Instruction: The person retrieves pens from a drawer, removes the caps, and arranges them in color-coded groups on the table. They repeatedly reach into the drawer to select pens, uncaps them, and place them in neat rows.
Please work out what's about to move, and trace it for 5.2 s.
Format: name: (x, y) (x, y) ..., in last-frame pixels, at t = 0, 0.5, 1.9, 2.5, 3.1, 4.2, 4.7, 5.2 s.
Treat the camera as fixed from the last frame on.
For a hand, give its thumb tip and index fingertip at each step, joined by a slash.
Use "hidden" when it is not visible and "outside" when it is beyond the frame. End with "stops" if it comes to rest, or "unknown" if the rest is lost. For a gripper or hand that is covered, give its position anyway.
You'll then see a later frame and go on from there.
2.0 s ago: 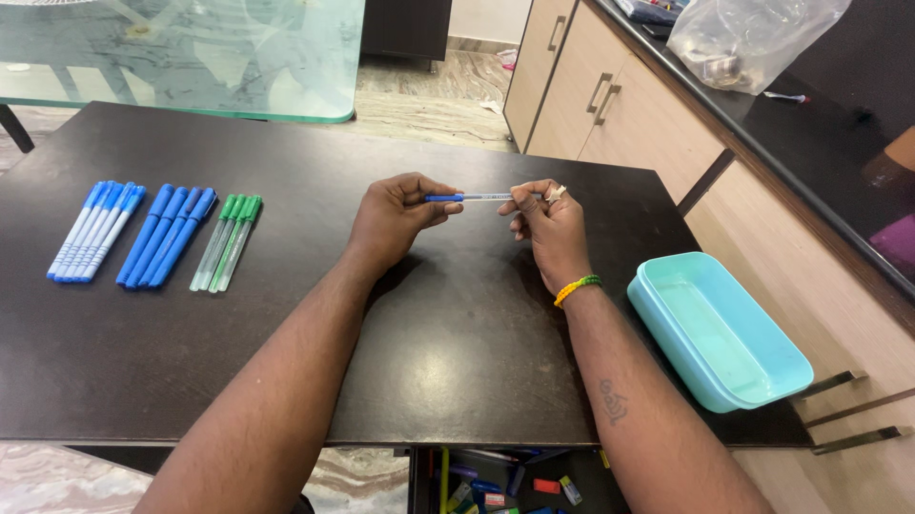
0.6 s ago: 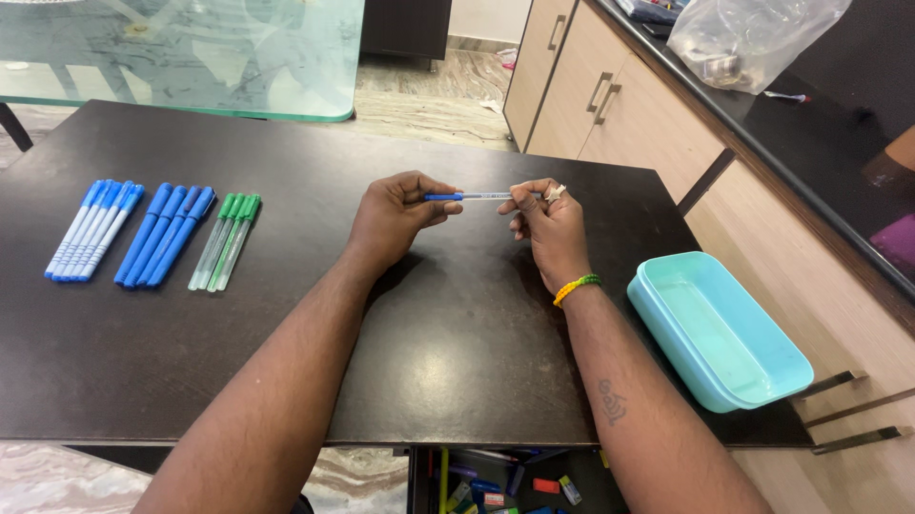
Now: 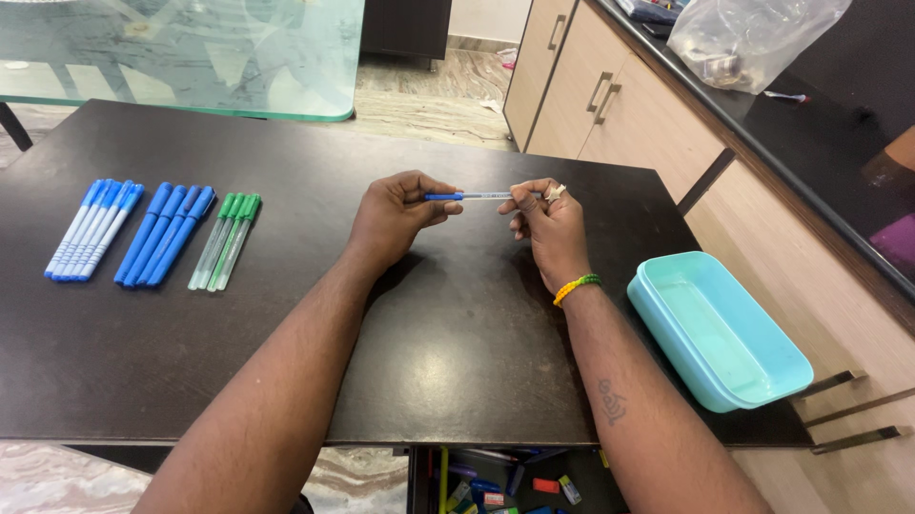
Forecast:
clear pen with blue cap: (478, 197) (457, 185) (430, 271) (360, 294) (274, 256) (264, 242) stops
left hand: (453, 207)/(453, 198) (438, 184)/(437, 163) (389, 307)/(411, 277) (318, 328)/(329, 319) (263, 309)/(265, 305) (251, 295)/(259, 279) (250, 298)/(265, 282) (254, 300)/(269, 286)
right hand: (517, 187)/(516, 196) (494, 205)/(497, 211) (471, 250)/(463, 242) (421, 263)/(410, 256) (321, 218)/(307, 214) (296, 213)/(289, 207) stops

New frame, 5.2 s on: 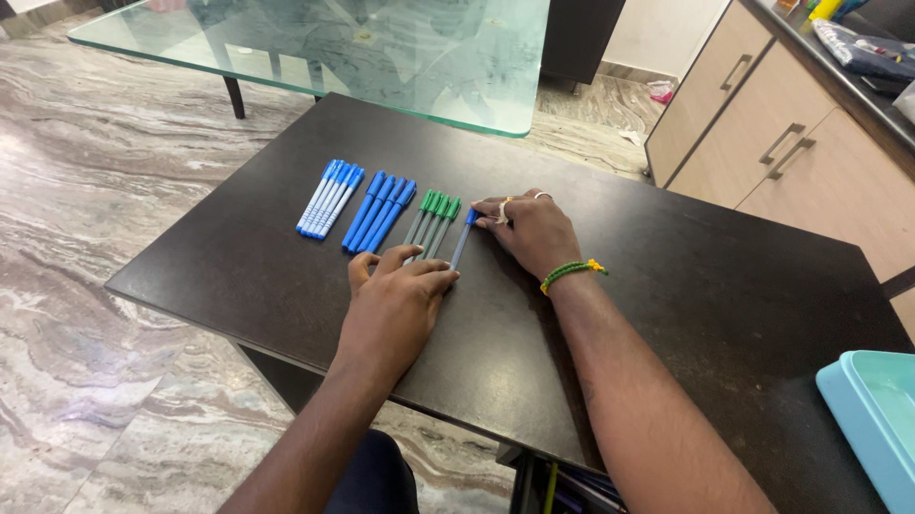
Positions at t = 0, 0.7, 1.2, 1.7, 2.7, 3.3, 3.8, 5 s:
left hand: (442, 290)/(452, 279) (443, 290)/(453, 280) (443, 291)/(453, 278) (442, 289)/(451, 280) (441, 291)/(451, 281) (443, 293)/(453, 282) (451, 296)/(450, 258) (597, 373)/(592, 324)
right hand: (479, 220)/(476, 208) (477, 220)/(478, 212) (477, 221)/(476, 208) (477, 221)/(477, 211) (476, 221)/(476, 211) (479, 222)/(484, 213) (488, 232)/(507, 190) (601, 336)/(589, 306)

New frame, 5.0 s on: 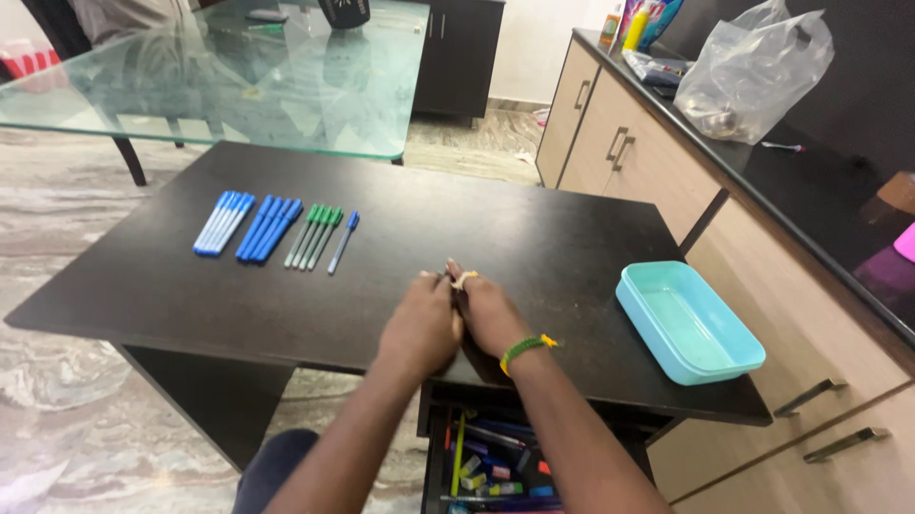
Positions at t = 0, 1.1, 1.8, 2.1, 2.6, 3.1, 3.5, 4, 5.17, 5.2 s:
clear blue ballpoint pen: hidden hidden hidden hidden hidden hidden hidden (521, 458) (534, 382) (534, 369)
left hand: (456, 313)/(450, 277) (483, 375)/(502, 342) (505, 480)/(514, 443) (498, 497)/(505, 458) (500, 510)/(505, 479) (499, 498)/(499, 440) (499, 462)/(486, 432) (481, 458)/(488, 426) (507, 382)/(513, 371) (505, 372)/(511, 361)
right hand: (458, 286)/(450, 267) (518, 384)/(512, 341) (534, 493)/(519, 445) (527, 500)/(521, 455) (526, 496)/(527, 470) (529, 443)/(522, 418) (534, 442)/(529, 429) (528, 453)/(520, 438) (555, 395)/(558, 382) (553, 384)/(554, 371)

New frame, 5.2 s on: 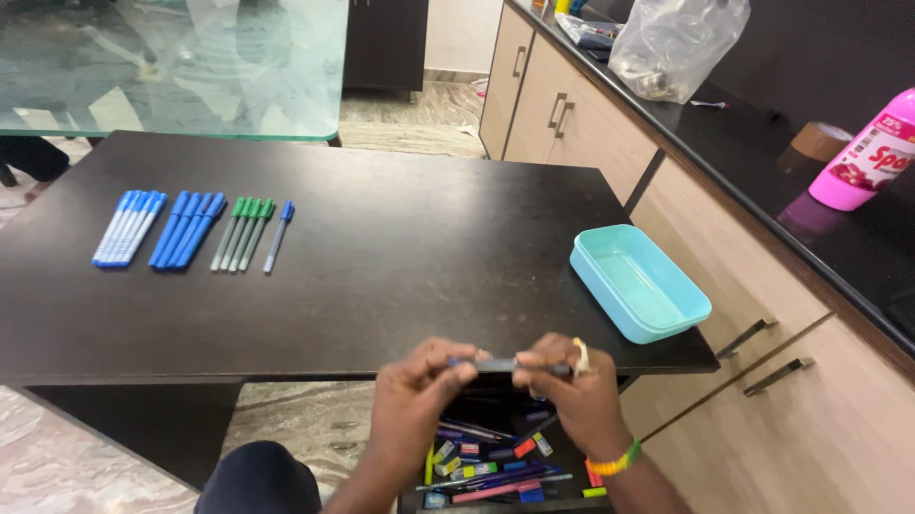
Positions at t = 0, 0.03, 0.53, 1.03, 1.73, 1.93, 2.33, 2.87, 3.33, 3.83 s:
clear blue ballpoint pen: (497, 366) (496, 353) (421, 225) (418, 223) (415, 228) (419, 224) (415, 233) (412, 234) (415, 248) (504, 386)
left hand: (470, 369)/(475, 357) (467, 359)/(472, 347) (397, 216)/(405, 214) (385, 218)/(395, 213) (398, 226)/(405, 221) (388, 219)/(398, 214) (408, 232)/(416, 226) (411, 236)/(420, 236) (415, 254)/(432, 259) (493, 394)/(510, 381)
right hand: (520, 376)/(521, 363) (516, 365)/(517, 352) (437, 232)/(438, 224) (445, 237)/(446, 227) (439, 244)/(439, 235) (444, 238)/(446, 230) (434, 255)/(439, 245) (427, 260)/(434, 258) (430, 292)/(437, 288) (503, 417)/(498, 401)

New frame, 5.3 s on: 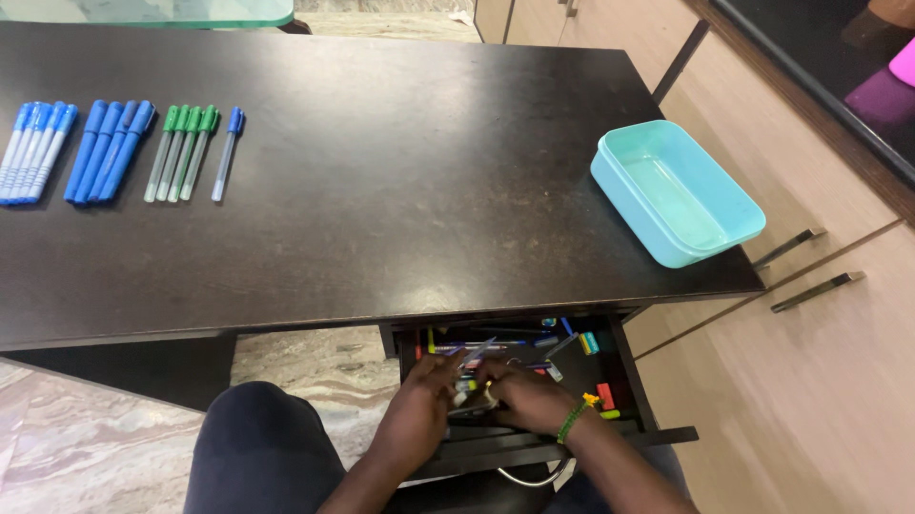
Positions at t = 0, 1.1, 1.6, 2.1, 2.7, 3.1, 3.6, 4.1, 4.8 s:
pink pen: (520, 388) (520, 388) (520, 388) (520, 388) (520, 388) (520, 388) (514, 396) (491, 408) (491, 408)
right hand: (492, 419)/(476, 405) (529, 423)/(522, 411) (539, 386)/(533, 382) (542, 366)/(537, 361) (554, 379)/(551, 374) (561, 377)/(554, 368) (551, 401)/(542, 388) (537, 408)/(525, 383) (528, 388)/(518, 376)

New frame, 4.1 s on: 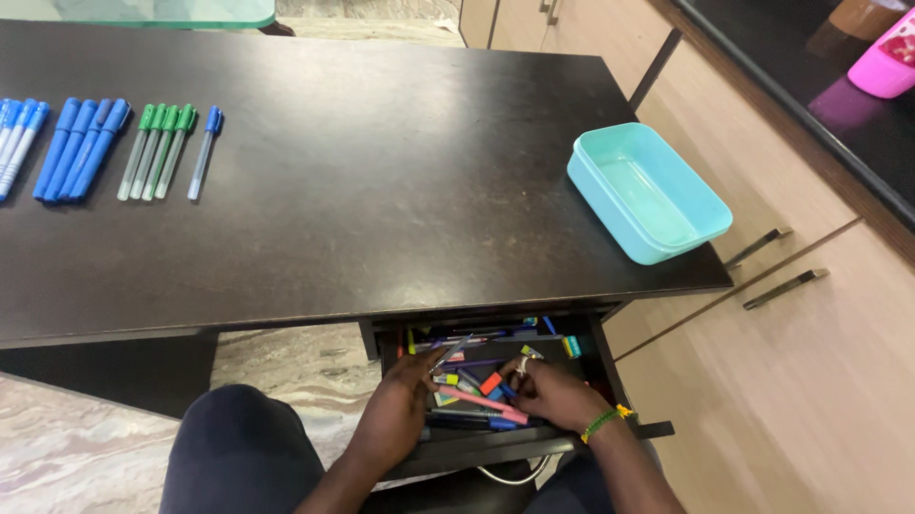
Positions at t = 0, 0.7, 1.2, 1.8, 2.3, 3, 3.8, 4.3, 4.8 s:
clear blue ballpoint pen: (443, 358) (448, 365) (461, 398) (400, 142) (409, 152) (386, 116) (402, 91) (399, 94) (392, 77)
blue pen cap: (508, 391) (505, 370) (524, 364) (535, 96) (438, 50) (449, 53) (437, 59) (428, 75) (373, 30)
left hand: (420, 390)/(443, 347) (423, 392)/(448, 357) (457, 404)/(458, 396) (406, 141)/(432, 124) (414, 145)/(437, 142) (391, 111)/(417, 86) (392, 101)/(412, 83) (393, 99)/(412, 86) (379, 65)/(388, 46)
right hand: (518, 404)/(506, 379) (508, 383)/(499, 372) (522, 372)/(517, 358) (537, 104)/(538, 72) (435, 50)/(443, 20) (447, 55)/(447, 32) (439, 62)/(437, 43) (430, 76)/(428, 67) (408, 84)/(414, 45)

